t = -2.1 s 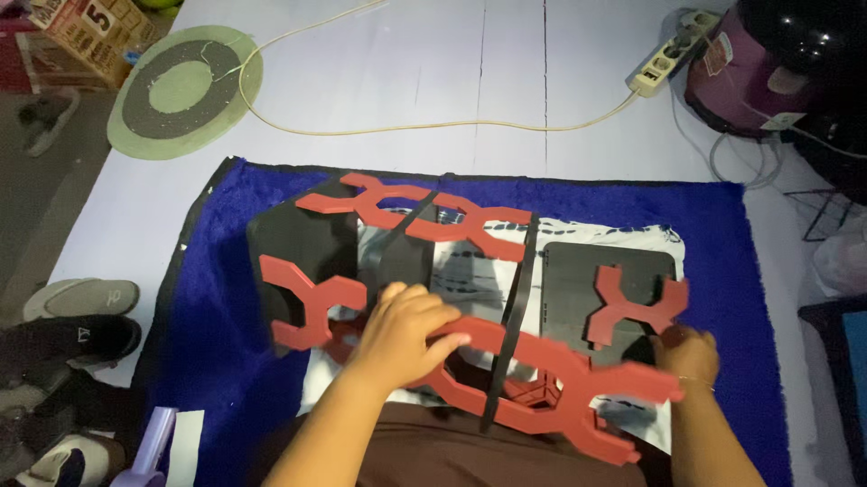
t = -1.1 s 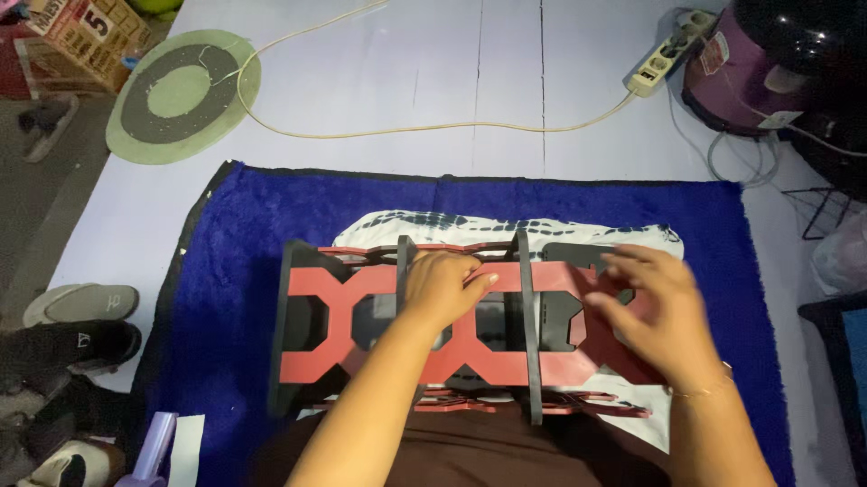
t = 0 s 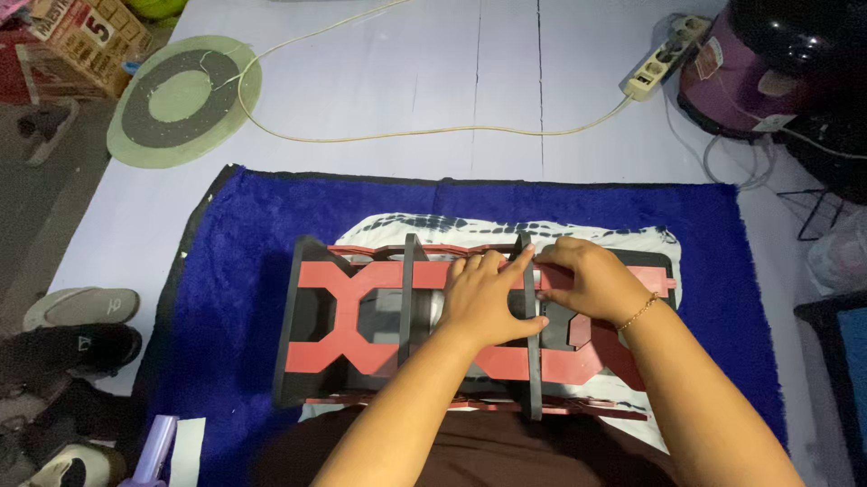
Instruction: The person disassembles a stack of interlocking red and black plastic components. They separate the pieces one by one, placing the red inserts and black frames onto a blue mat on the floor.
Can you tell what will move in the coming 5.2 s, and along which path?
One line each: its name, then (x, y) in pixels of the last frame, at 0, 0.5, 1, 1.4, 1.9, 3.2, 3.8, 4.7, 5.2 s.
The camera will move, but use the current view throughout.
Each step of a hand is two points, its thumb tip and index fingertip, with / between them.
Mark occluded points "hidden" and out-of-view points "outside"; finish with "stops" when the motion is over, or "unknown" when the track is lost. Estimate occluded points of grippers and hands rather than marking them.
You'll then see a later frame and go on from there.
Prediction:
red X-shaped panel: (604, 330) (602, 312) (605, 313) (603, 311) (603, 311) (605, 299) (604, 325) (607, 317) (614, 316)
left hand: (541, 325)/(531, 246) (542, 323)/(527, 242) (542, 324)/(531, 243) (543, 325)/(533, 244) (543, 326)/(533, 244) (544, 322)/(529, 244) (543, 322)/(529, 242) (545, 324)/(529, 248) (560, 416)/(551, 326)
right hand: (542, 299)/(536, 260) (565, 391)/(542, 336) (553, 391)/(540, 346) (555, 388)/(542, 346) (557, 398)/(541, 340) (567, 390)/(551, 342) (583, 295)/(582, 258) (597, 311)/(586, 285) (580, 415)/(560, 387)

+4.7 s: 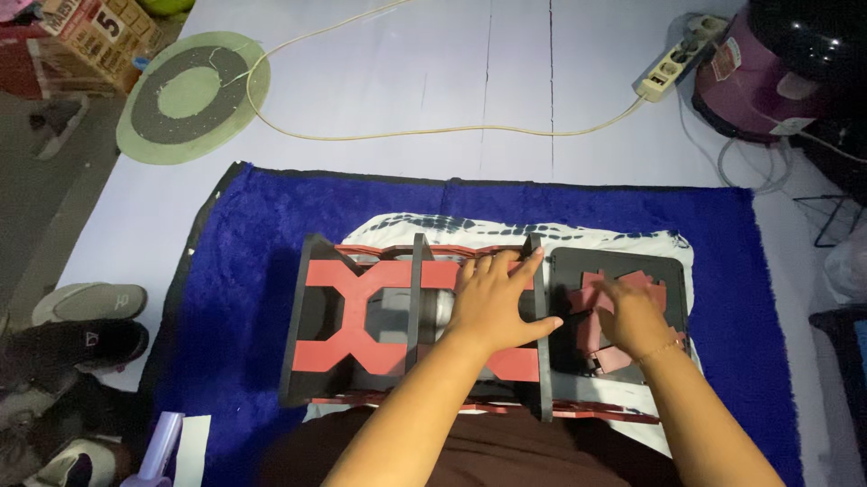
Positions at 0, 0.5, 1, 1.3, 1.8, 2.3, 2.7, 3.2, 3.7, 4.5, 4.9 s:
red and black plastic rack: (417, 325) (416, 324) (416, 324) (422, 321) (414, 314) (421, 318) (418, 366) (427, 334) stops
red X-shaped panel: (603, 413) (600, 412) (595, 411) (614, 409) (614, 404) (639, 386) (634, 407) (623, 371) stops
black square shelf tray: (540, 325) (539, 322) (539, 322) (545, 321) (538, 315) (545, 314) (549, 371) (547, 342) stops
left hand: (553, 324)/(538, 248) (569, 416)/(561, 326) (508, 423)/(473, 326) (491, 441)/(451, 329) (322, 405)/(295, 364) (273, 329)/(259, 316) (299, 290)/(295, 265) (401, 298)/(374, 258) (559, 336)/(547, 275) stops
right hand: (605, 311)/(594, 285) (587, 415)/(567, 387) (562, 432)/(553, 382) (561, 427)/(556, 407) (558, 413)/(553, 402) (580, 371)/(572, 348) (566, 360)/(563, 336) (561, 321)/(559, 298) (566, 333)/(562, 287) (566, 335)/(562, 296) (580, 341)/(580, 291)

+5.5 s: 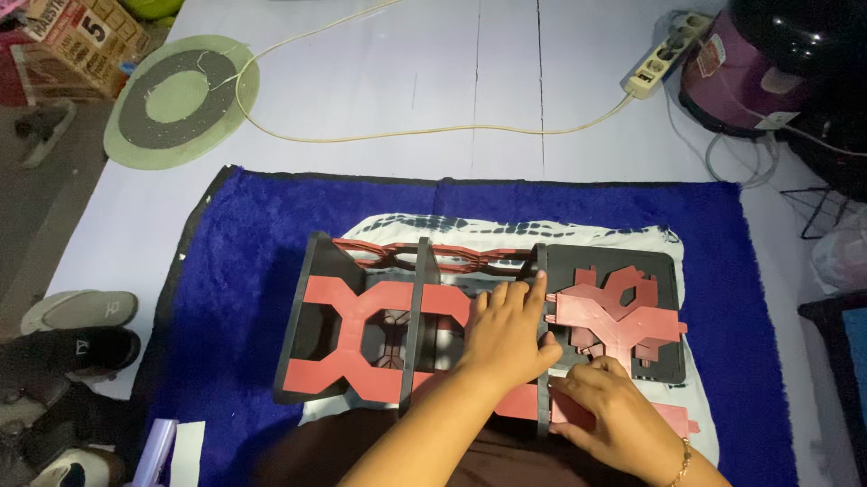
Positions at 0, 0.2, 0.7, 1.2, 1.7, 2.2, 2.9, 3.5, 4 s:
red X-shaped panel: (618, 354) (621, 349) (646, 304) (614, 306) (620, 300) stops
left hand: (548, 340)/(536, 273) (546, 339)/(536, 272) (547, 343)/(537, 276) (548, 337)/(535, 276) (528, 429)/(526, 372) (531, 431)/(526, 378) (534, 421)/(531, 383) (532, 422)/(527, 384) (531, 333)/(518, 275)
right hand: (558, 435)/(549, 382) (576, 432)/(556, 388) (612, 362)/(596, 335) (603, 356)/(588, 325) (565, 383)/(561, 345) (536, 440)/(527, 361) (545, 428)/(525, 359) (545, 434)/(529, 362) (548, 354)/(552, 280)

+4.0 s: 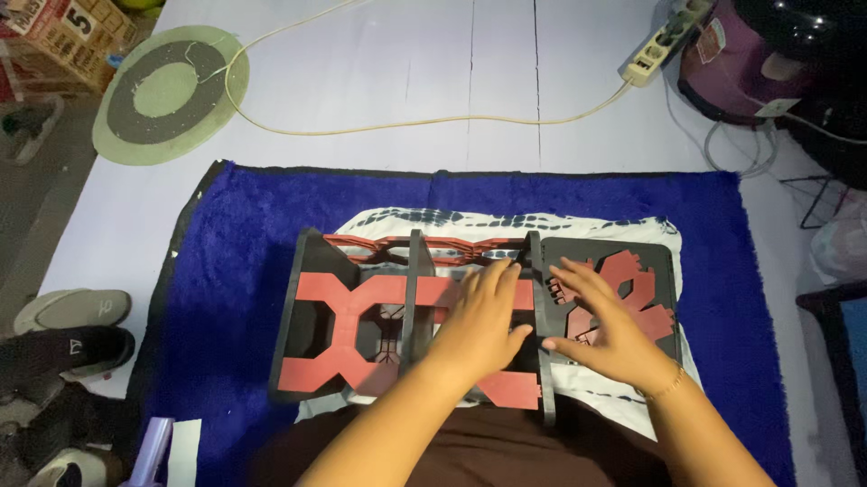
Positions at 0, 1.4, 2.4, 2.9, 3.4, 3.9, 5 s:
red and black plastic rack: (412, 327) (411, 333) (410, 332) (409, 329) (410, 328) (412, 308) (417, 316)
black square shelf tray: (539, 326) (542, 339) (543, 333) (542, 328) (541, 330) (539, 309) (544, 308)
left hand: (530, 329)/(517, 270) (528, 328)/(535, 282) (535, 432)/(533, 381) (492, 366)/(492, 327) (317, 276)/(303, 266) (258, 280)/(253, 303) (498, 382)/(484, 320)
right hand: (547, 350)/(551, 274) (534, 336)/(533, 273) (540, 435)/(533, 361) (546, 426)/(545, 334) (536, 264)/(552, 260) (564, 299)/(583, 284) (548, 389)/(574, 317)

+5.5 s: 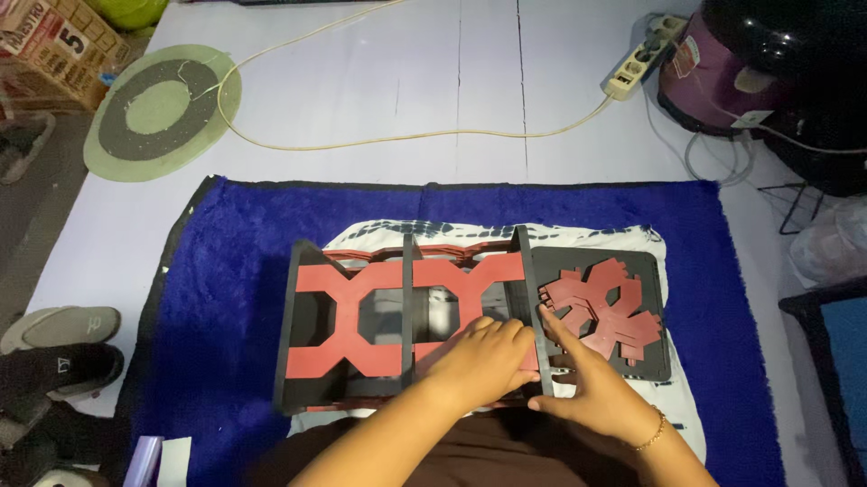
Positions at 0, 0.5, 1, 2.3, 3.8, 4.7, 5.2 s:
red and black plastic rack: (408, 322) (409, 322) (409, 327) (408, 329) (401, 326) (415, 280) (419, 310)
black square shelf tray: (531, 315) (533, 315) (533, 315) (531, 323) (533, 329) (545, 289) (543, 314)
left hand: (533, 381)/(524, 342) (530, 378)/(525, 342) (535, 376)/(526, 339) (527, 391)/(511, 358) (346, 263)/(307, 234) (286, 330)/(270, 311) (278, 339)/(262, 344)
right hand: (535, 408)/(542, 304) (540, 405)/(539, 309) (550, 400)/(540, 308) (534, 397)/(521, 336) (535, 306)/(545, 281) (543, 330)/(563, 318) (538, 416)/(567, 368)

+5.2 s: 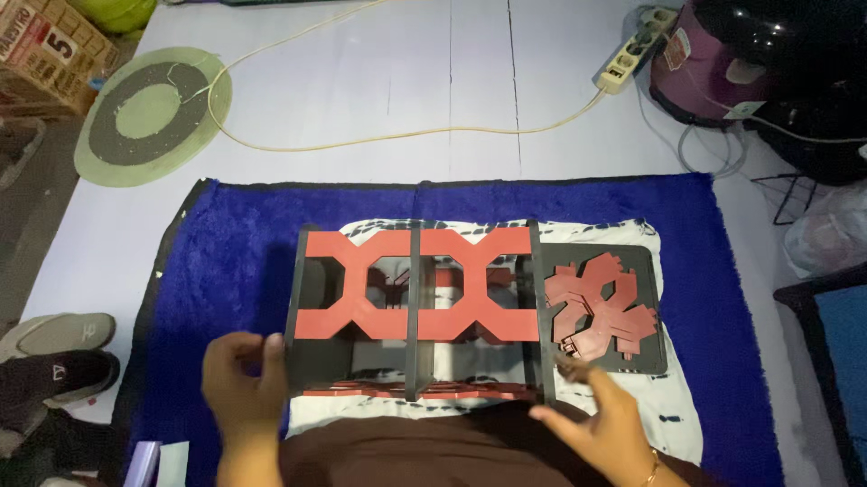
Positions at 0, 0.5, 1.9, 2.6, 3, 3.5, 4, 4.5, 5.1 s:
red and black plastic rack: (415, 311) (412, 313) (413, 322) (416, 317) (416, 317) (419, 319) (422, 321) (426, 319) (429, 322)
black square shelf tray: (538, 311) (538, 310) (542, 323) (556, 322) (629, 332) (641, 302) (614, 313) (612, 322) (612, 322)
left hand: (273, 344)/(257, 350) (532, 365)/(527, 315) (525, 276)/(522, 237) (520, 286)/(514, 218) (417, 314)/(387, 262) (408, 325)/(390, 296) (409, 325)/(394, 311) (430, 339)/(412, 291) (429, 353)/(417, 289)
right hand: (535, 413)/(563, 364) (525, 383)/(557, 291) (530, 305)/(553, 254) (552, 309)/(575, 272) (663, 315)/(681, 303) (627, 279)/(645, 276) (544, 300)/(566, 275) (486, 347)/(488, 306) (442, 358)/(437, 321)

